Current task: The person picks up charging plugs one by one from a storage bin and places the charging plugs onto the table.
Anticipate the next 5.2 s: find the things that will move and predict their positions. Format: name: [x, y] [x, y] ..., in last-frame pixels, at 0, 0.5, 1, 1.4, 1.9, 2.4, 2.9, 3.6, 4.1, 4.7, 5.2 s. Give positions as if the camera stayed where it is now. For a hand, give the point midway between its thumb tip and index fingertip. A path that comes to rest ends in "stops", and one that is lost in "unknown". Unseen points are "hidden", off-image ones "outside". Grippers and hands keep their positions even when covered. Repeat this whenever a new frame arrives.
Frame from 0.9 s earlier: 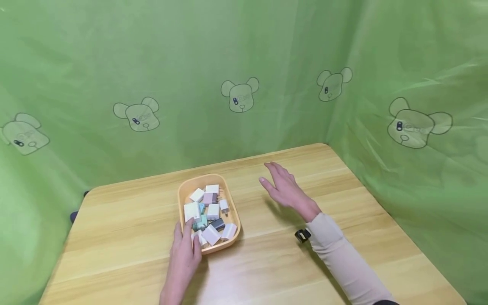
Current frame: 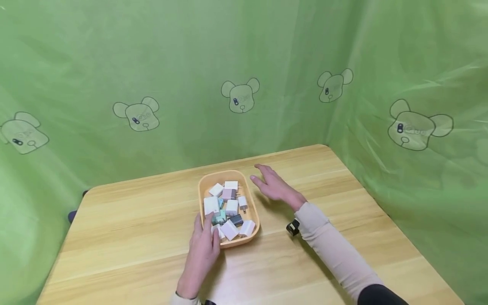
orange plastic basket: [229, 208] [239, 205] [251, 200] [257, 197] [265, 193] stops
large white charging plug: [211, 205] [211, 205] [211, 205] [211, 205] [211, 205] [211, 205] [258, 189] [260, 190] [255, 176] [230, 170] [225, 176]
left hand: [227, 219] [239, 215] [251, 210] [259, 206] [264, 202] [266, 188] [268, 190] [270, 192] [266, 178] [243, 172] [237, 178]
right hand: [265, 170] [266, 169] [273, 170] [282, 171] [288, 168] stops

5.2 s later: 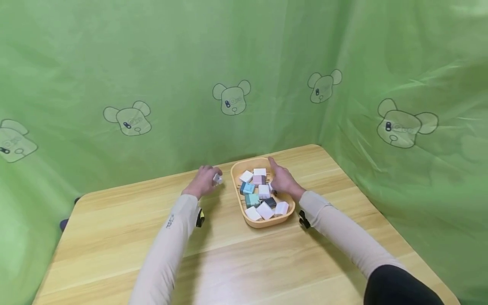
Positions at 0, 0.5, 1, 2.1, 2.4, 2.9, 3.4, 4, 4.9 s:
left hand: [231, 180] [233, 185] [231, 186] [231, 182] [230, 171] [256, 170] [277, 189] [279, 208] [278, 206]

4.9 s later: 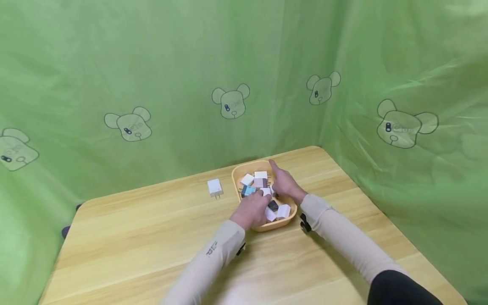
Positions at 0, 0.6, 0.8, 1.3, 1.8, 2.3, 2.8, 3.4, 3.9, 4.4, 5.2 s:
white charging plug: [269, 214] [269, 211] [269, 209] [267, 203] [264, 191] [252, 178] [237, 170] [219, 169] [205, 172] [198, 179] [200, 189]
left hand: [279, 209] [281, 211] [283, 209] [282, 204] [280, 191] [270, 180] [253, 168] [232, 165] [217, 170] [209, 177] [210, 185]

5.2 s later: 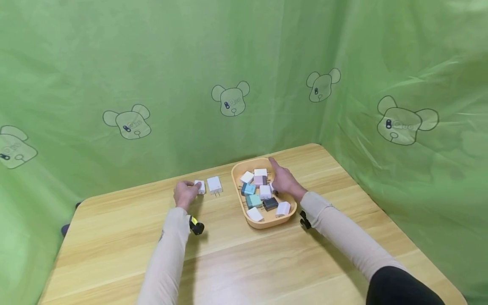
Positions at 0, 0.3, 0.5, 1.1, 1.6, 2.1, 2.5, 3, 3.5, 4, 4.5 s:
left hand: [210, 183] [211, 185] [211, 186] [210, 186] [211, 171] [242, 166] [269, 184] [273, 205] [272, 211] stops

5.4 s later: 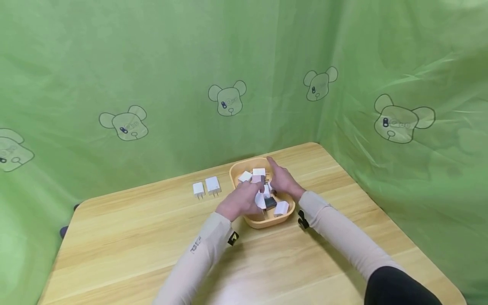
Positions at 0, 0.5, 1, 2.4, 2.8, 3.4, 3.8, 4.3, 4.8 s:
white charging plug: [260, 200] [256, 196] [254, 192] [210, 169] [194, 170] [185, 177] [184, 182] [184, 185] [184, 188]
left hand: [274, 202] [272, 198] [271, 193] [227, 167] [210, 169] [201, 177] [200, 181] [200, 185] [199, 187]

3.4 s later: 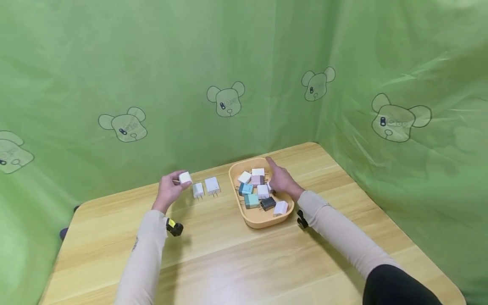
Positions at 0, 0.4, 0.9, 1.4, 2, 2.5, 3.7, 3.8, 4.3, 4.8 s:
white charging plug: [185, 178] [183, 182] [184, 186] [184, 188] [184, 191] stops
left hand: [201, 177] [199, 181] [200, 185] [199, 188] [198, 191] [198, 190] [195, 192] stops

